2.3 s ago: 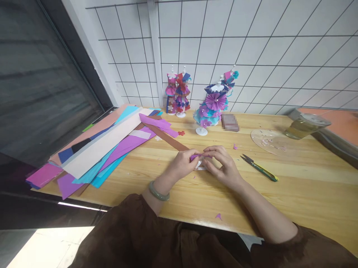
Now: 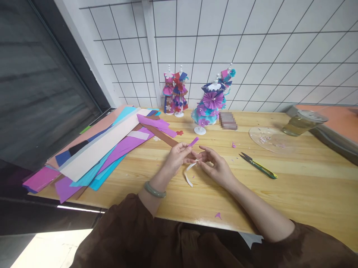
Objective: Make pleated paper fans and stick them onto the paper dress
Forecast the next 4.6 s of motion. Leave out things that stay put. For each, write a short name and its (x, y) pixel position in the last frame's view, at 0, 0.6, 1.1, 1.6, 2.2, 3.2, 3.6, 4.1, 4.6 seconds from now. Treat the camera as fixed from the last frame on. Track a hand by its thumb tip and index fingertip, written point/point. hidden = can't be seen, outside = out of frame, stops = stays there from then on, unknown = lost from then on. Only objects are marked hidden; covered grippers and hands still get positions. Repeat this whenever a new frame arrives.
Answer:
purple pleated paper fan: (192, 143) (192, 142) (191, 142) (194, 142) (195, 144) (197, 146) (200, 149) (198, 146) (196, 144)
thin white tape roll: hidden (203, 170) (204, 169) (200, 166) (210, 173) (208, 171) (206, 169) (203, 167) (205, 170)
white tape backing strip: (186, 173) (200, 175) (198, 171) hidden hidden hidden hidden hidden hidden
left hand: (192, 147)/(193, 149) (192, 147)/(191, 147) (191, 146)/(190, 147) (193, 147)/(193, 148) (195, 148)/(194, 149) (197, 151)/(196, 152) (198, 154)/(199, 152) (195, 151)/(196, 149) (194, 149)/(194, 149)
right hand: (199, 162)/(199, 147) (200, 162)/(199, 147) (201, 159)/(202, 145) (197, 162)/(197, 150) (201, 157)/(200, 160) (200, 160)/(199, 161) (199, 160)/(199, 162) (198, 162)/(196, 160) (197, 163)/(198, 158)

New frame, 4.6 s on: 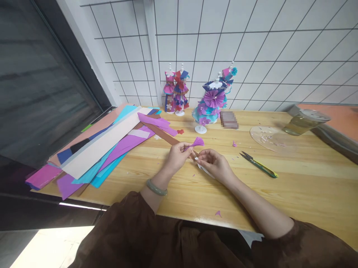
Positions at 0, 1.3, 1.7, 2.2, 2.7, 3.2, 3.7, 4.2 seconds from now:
purple pleated paper fan: (196, 143) (193, 142) (193, 142) (193, 141) (200, 144) (202, 146) (203, 149) (203, 150)
yellow and black thread snips: (260, 165) (260, 165) (260, 165) (255, 162) (215, 165) (207, 166) (210, 167) (211, 167)
left hand: (195, 148)/(195, 148) (193, 147)/(191, 148) (193, 147)/(190, 147) (193, 146)/(191, 146) (197, 149)/(196, 149) (200, 151)/(200, 150) (200, 154)/(200, 154) (200, 155)/(201, 155)
right hand: (198, 161)/(199, 157) (199, 160)/(198, 162) (208, 152)/(205, 151) (264, 171)/(262, 175) (218, 166)/(217, 174) (211, 167)/(210, 172) (213, 168)/(213, 173) (214, 168)/(215, 173)

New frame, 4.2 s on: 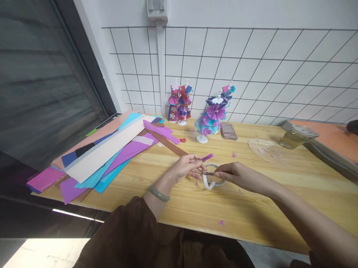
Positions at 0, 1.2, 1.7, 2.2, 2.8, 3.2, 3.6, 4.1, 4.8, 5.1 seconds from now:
purple pleated paper fan: (206, 158) (206, 157) (206, 157) (204, 155) (200, 151) (194, 148) (191, 147) (182, 142) (203, 156) (204, 157)
thin white tape roll: (214, 174) (214, 174) (214, 174) (214, 174) (212, 175) (209, 168) (209, 170) (209, 174) (207, 177) (207, 178)
yellow and black thread snips: (215, 174) (216, 175) (228, 175) (257, 177) (262, 183) stops
white tape backing strip: (207, 185) (207, 186) (205, 184) (205, 182) (202, 173) (196, 160) (195, 162) (183, 177) (184, 190) (184, 190)
left hand: (204, 163)/(204, 163) (203, 162)/(204, 162) (203, 163)/(204, 162) (202, 160)/(203, 160) (199, 156)/(199, 156) (194, 152)/(193, 153) (191, 151)/(189, 152) (182, 146)/(181, 147) (201, 159)/(203, 159) (199, 160)/(202, 160)
right hand: (217, 175)/(218, 181) (218, 177)/(219, 184) (235, 181)/(228, 180) (253, 179)/(253, 174) (205, 162)/(204, 167) (205, 167)/(204, 172) (209, 159)/(206, 166) (207, 164)/(204, 166) (203, 168)/(200, 170) (202, 167)/(199, 169)

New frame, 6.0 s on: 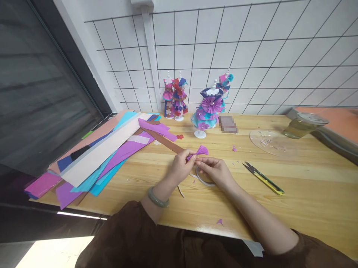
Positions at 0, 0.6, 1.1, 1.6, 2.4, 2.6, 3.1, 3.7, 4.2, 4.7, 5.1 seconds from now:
left hand: (197, 157)/(199, 157) (194, 156)/(197, 155) (198, 156)/(199, 156) (201, 158)/(201, 158) (199, 155)/(199, 158) (197, 154)/(199, 157) (198, 155)/(199, 157) (199, 156)/(201, 159) (199, 157)/(200, 159) (199, 160)/(199, 163) (199, 161)/(198, 165)
right hand: (197, 162)/(195, 162) (201, 160)/(199, 162) (201, 159)/(199, 158) (201, 157)/(200, 160) (202, 158)/(200, 158) (203, 158)/(200, 156) (202, 157)/(200, 156) (202, 159)/(200, 156) (201, 160)/(200, 157) (201, 162)/(198, 162) (201, 163)/(201, 166)

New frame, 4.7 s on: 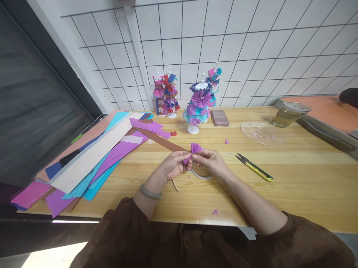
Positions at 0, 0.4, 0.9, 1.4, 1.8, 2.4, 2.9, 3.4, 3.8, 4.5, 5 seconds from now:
left hand: (191, 155)/(192, 158) (192, 156)/(191, 160) (192, 155)/(192, 162) (189, 151)/(192, 156) (196, 158)/(197, 152) (193, 155)/(194, 155) (191, 154)/(191, 157) (191, 153)/(192, 157) (191, 155)/(192, 160) (193, 162)/(194, 168) (196, 161)/(196, 160)
right hand: (193, 157)/(191, 157) (193, 158)/(194, 161) (195, 157)/(194, 161) (195, 156)/(195, 162) (195, 153)/(196, 156) (194, 156)/(194, 156) (194, 156)/(192, 156) (194, 155)/(193, 155) (194, 157)/(192, 157) (196, 163)/(197, 164) (196, 159)/(197, 161)

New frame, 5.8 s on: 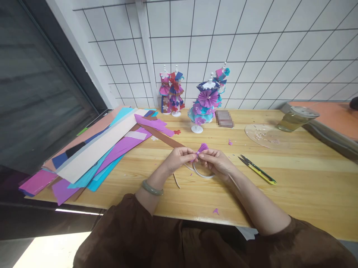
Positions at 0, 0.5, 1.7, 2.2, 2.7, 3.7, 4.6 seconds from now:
purple pleated paper fan: (201, 150) (198, 152) (197, 152) (196, 151) (198, 149) (195, 146) (199, 147)
left hand: (197, 156)/(199, 156) (197, 154)/(197, 155) (196, 151)/(196, 148) (193, 152)/(194, 145) (196, 152)/(194, 145) (199, 156)/(196, 148) (196, 152)/(193, 142)

